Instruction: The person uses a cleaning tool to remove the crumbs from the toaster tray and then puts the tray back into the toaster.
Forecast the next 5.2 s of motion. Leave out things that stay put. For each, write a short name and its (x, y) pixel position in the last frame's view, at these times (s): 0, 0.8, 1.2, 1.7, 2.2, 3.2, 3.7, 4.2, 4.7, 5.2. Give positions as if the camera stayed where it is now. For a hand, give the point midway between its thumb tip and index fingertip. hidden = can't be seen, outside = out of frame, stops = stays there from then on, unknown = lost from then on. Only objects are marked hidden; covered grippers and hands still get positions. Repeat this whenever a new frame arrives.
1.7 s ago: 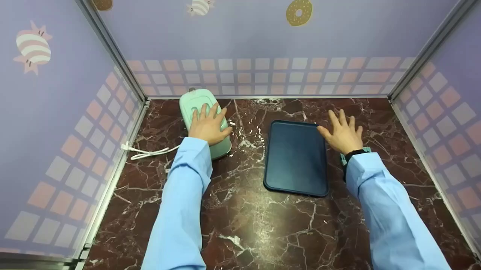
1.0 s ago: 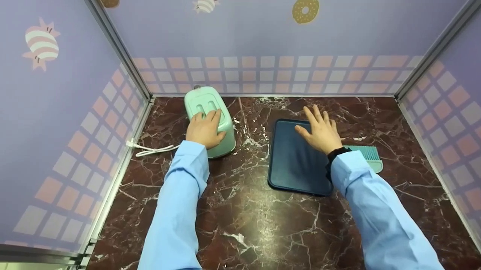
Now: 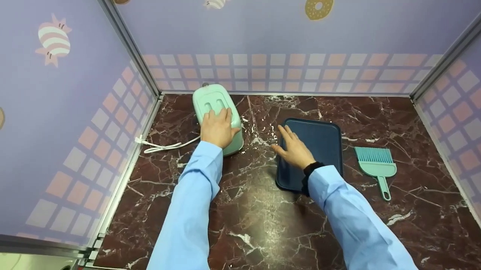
mint green toaster: (218, 120) (212, 123) (210, 123) (210, 123) (209, 122) (208, 123) stops
right hand: (273, 133) (255, 142) (254, 140) (248, 144) (239, 147) (233, 146) (229, 147) stops

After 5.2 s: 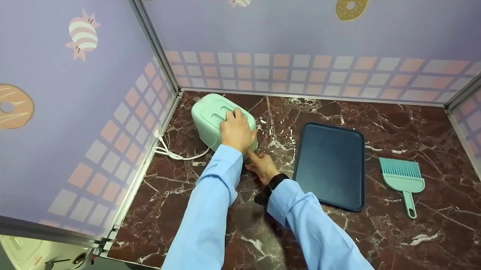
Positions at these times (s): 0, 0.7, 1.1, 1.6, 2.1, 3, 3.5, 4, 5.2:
metal crumb tray: hidden (253, 157) (254, 157) (258, 158) (260, 157) (263, 157) (265, 156) (267, 156) (282, 154)
right hand: (248, 152) (256, 154) (259, 156) (265, 157) (270, 157) (280, 159) (282, 159) (286, 158) (302, 157)

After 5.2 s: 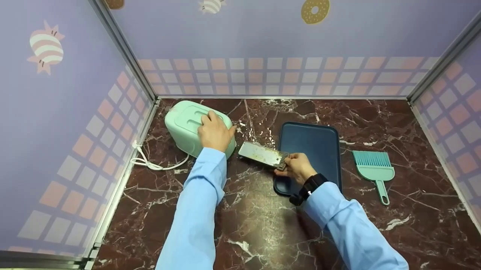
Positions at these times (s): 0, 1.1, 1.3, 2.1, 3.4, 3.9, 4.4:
metal crumb tray: (262, 155) (288, 147) (290, 146) (291, 147) (295, 146) (296, 145) (299, 148)
left hand: (223, 120) (235, 126) (258, 140) (303, 167) (295, 164) (292, 162) (287, 158)
right hand: (282, 156) (306, 152) (308, 151) (306, 156) (306, 158) (304, 160) (297, 167)

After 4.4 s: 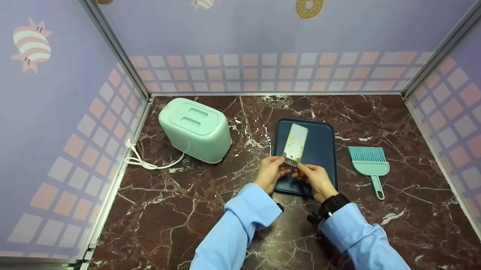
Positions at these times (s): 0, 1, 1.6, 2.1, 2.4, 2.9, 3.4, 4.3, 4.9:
metal crumb tray: (295, 145) (300, 151) (300, 153) (297, 154) stops
left hand: (283, 155) (277, 153) (275, 151) (271, 148) stops
right hand: (293, 163) (281, 168) (277, 170) (310, 164) (350, 161) (379, 171) (375, 178) (376, 182) (387, 170)

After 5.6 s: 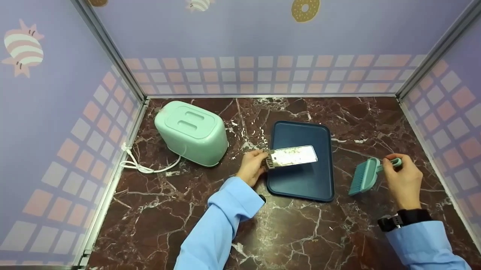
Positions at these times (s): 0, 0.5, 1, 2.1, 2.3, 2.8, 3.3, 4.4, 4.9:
small teal hand brush: (369, 174) (363, 173) (366, 170) (303, 130) (297, 131) (298, 133) (307, 135) (331, 140) (337, 139)
right hand: (384, 155) (367, 156) (372, 153) (311, 117) (305, 118) (305, 119) (315, 121) (340, 127) (346, 126)

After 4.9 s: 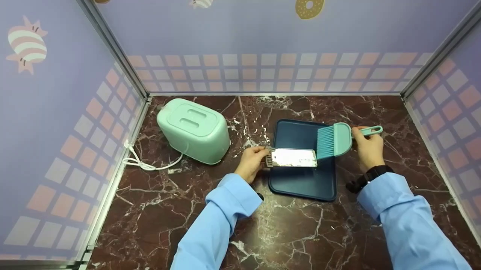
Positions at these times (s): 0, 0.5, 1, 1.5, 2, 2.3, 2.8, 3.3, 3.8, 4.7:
small teal hand brush: (340, 139) (337, 131) (309, 130) (296, 136) (301, 139) (308, 140) (321, 142) (335, 144) (343, 142) (306, 135)
right hand: (349, 125) (347, 118) (319, 116) (305, 121) (309, 124) (316, 126) (329, 129) (344, 130) (352, 128) (317, 122)

